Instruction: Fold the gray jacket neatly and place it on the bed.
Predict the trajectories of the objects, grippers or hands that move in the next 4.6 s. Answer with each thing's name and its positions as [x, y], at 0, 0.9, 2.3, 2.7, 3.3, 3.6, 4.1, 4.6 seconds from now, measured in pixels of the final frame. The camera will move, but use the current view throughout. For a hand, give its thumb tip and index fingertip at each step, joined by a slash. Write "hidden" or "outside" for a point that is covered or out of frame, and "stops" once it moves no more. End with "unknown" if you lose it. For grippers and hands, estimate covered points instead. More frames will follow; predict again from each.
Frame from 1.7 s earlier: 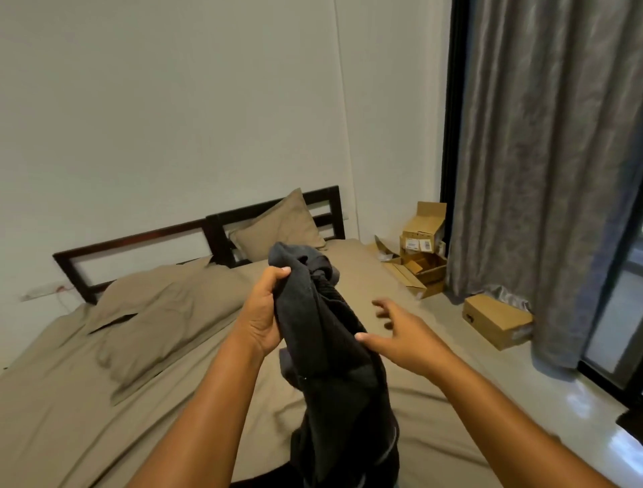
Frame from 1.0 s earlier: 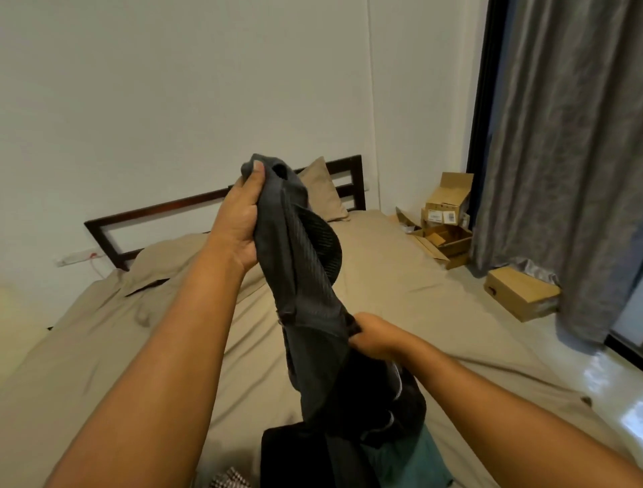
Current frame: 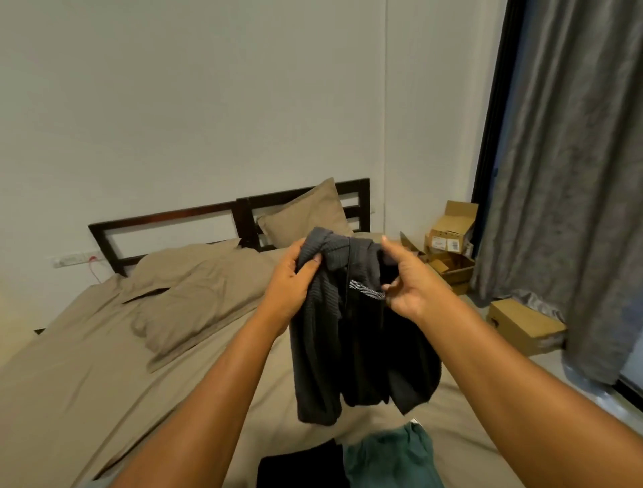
dark gray zip-up hooded jacket: [357, 327] [341, 308] [362, 324] [384, 300] [370, 292] [393, 270] [479, 297] [504, 352]
left hand: [322, 255]/[327, 241] [264, 208]/[279, 217] [254, 222]/[261, 228] [363, 238]/[354, 227] [321, 172]/[322, 173] [343, 223]/[315, 221] [462, 234]/[459, 225] [467, 254]/[472, 247]
right hand: [377, 240]/[366, 252] [440, 299]/[424, 293] [397, 222]/[382, 229] [414, 153]/[385, 160] [418, 261]/[415, 265] [444, 136]/[439, 166] [478, 139]/[468, 156] [477, 271]/[484, 268]

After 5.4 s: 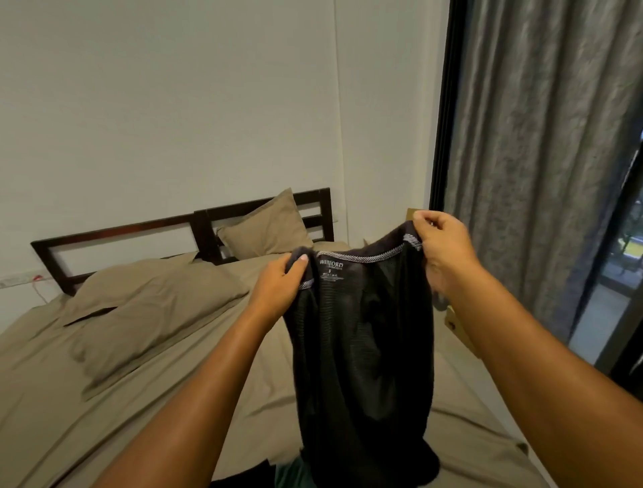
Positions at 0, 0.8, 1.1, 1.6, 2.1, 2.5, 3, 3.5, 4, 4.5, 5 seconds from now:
dark gray zip-up hooded jacket: [367, 357] [336, 353] [357, 401] [410, 377] [410, 396] [437, 426] [440, 447] [432, 394] [428, 406] [428, 385] [430, 397]
left hand: [311, 254]/[318, 264] [330, 244]/[336, 231] [373, 301]/[373, 286] [407, 381]/[397, 366] [350, 384]/[352, 379] [402, 394]/[397, 406] [412, 403]/[412, 399] [458, 426]/[430, 405] [395, 486]/[382, 487] [451, 452]/[437, 445] [404, 410]/[401, 404]
right hand: [409, 215]/[407, 213] [332, 314]/[341, 299] [377, 308]/[369, 302] [419, 322]/[401, 325] [456, 338]/[464, 357] [430, 365]/[418, 377] [420, 390]/[409, 393] [431, 406]/[423, 397] [433, 339]/[428, 336] [406, 401]/[403, 423] [447, 468]/[449, 462]

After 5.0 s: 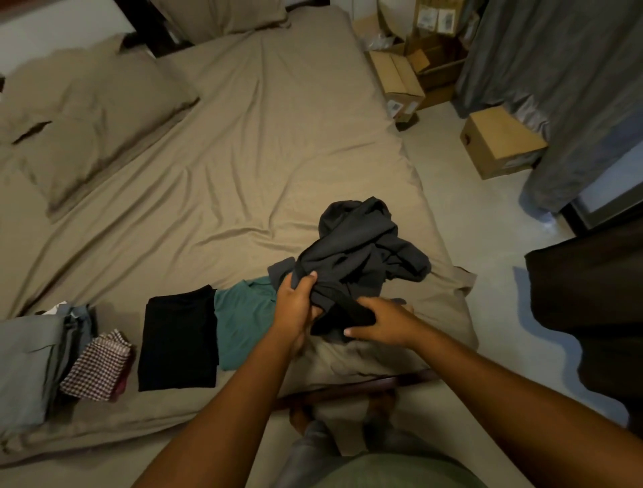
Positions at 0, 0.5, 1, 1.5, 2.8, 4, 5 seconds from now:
dark gray zip-up hooded jacket: [352, 260] [354, 268] [350, 276] [337, 277] [336, 283] [349, 285] [354, 286]
left hand: [315, 273]/[316, 265] [293, 274]/[290, 282] [310, 319]/[318, 300] [308, 339]/[320, 326] [328, 350]/[329, 353] [361, 356]/[359, 360] [368, 351]/[360, 359]
right hand: [343, 332]/[354, 320] [395, 287]/[391, 283] [387, 286]/[387, 276] [337, 331]/[330, 318] [346, 362]/[346, 354] [369, 367]/[371, 359] [375, 365]/[379, 367]

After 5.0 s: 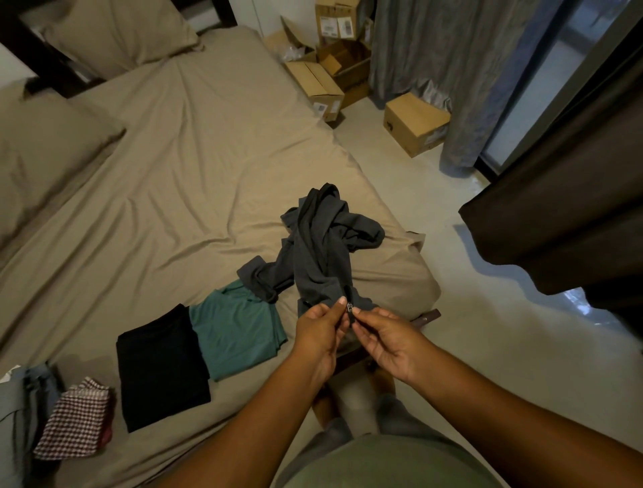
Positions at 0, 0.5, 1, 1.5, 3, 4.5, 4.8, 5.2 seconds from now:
dark gray zip-up hooded jacket: [320, 250] [320, 248] [320, 251] [316, 252] [315, 254] [263, 239] [260, 239] [233, 221]
left hand: [345, 302]/[340, 310] [345, 309]/[342, 312] [336, 315]/[333, 316] [331, 323]/[330, 328] [313, 308]/[304, 315] [234, 179]/[220, 163] [226, 153]/[223, 161] [169, 153]/[170, 159]
right hand: [354, 312]/[357, 312] [350, 308]/[352, 308] [345, 319]/[350, 310] [339, 307]/[335, 310] [332, 240]/[336, 243] [236, 142]/[247, 147] [239, 134]/[250, 140] [279, 106]/[287, 111]

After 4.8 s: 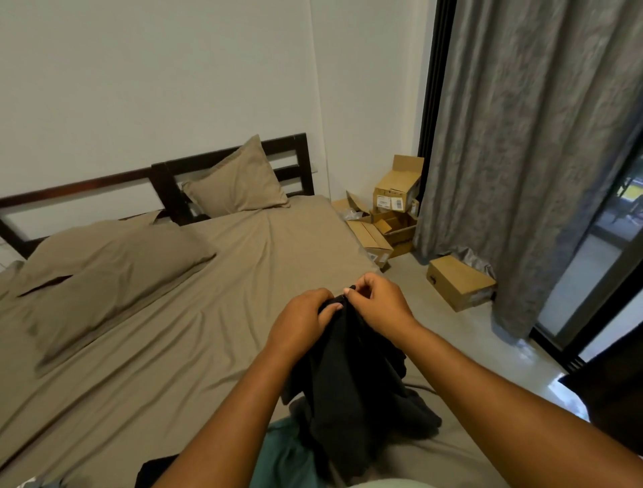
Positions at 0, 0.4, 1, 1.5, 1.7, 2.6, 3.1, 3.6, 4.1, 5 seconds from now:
dark gray zip-up hooded jacket: [352, 382] [331, 360] [350, 395] [332, 384] [342, 389] [338, 337] [405, 280] [513, 400] outside [388, 388]
left hand: [338, 301]/[332, 307] [299, 296]/[296, 300] [352, 306]/[343, 311] [305, 316]/[294, 327] [322, 338]/[310, 348] [323, 219]/[337, 193] [387, 243]/[363, 190] [511, 183]/[525, 189] [472, 298]/[463, 269] [262, 202]/[265, 204]
right hand: [348, 287]/[356, 293] [383, 273]/[387, 277] [353, 287]/[362, 295] [387, 270]/[393, 277] [367, 271]/[371, 273] [354, 253]/[356, 203] outside [606, 169]/[519, 253] outside [508, 222]/[503, 216]

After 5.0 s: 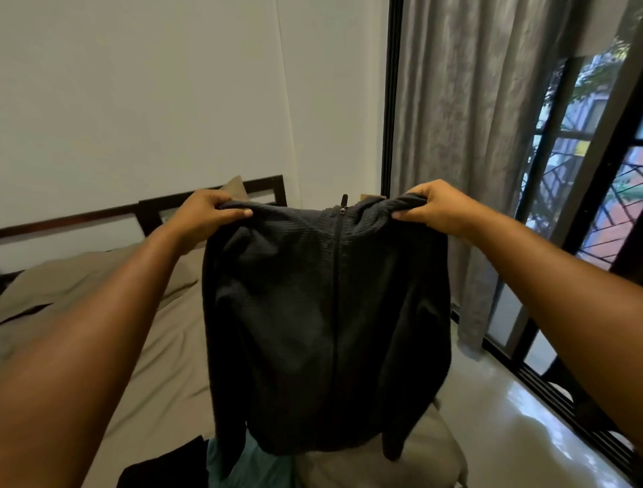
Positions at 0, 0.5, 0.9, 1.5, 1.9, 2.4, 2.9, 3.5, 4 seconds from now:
dark gray zip-up hooded jacket: [330, 322] [353, 257] [410, 267] [392, 276] [352, 257] [276, 201] [249, 219] [271, 296] [278, 291]
left hand: [249, 206]/[250, 209] [277, 173]/[280, 185] [342, 260]/[327, 252] [327, 262]/[322, 270] [298, 238]/[295, 246] [222, 169]/[223, 171] [238, 251]/[233, 247] [309, 348]/[301, 353] [299, 307]/[286, 315]
right hand: [392, 215]/[390, 212] [398, 179]/[402, 195] [427, 222]/[422, 231] [392, 223]/[398, 232] [343, 204]/[340, 215] [268, 157]/[268, 164] [281, 218]/[273, 219] [340, 289]/[333, 296] [307, 284]/[310, 287]

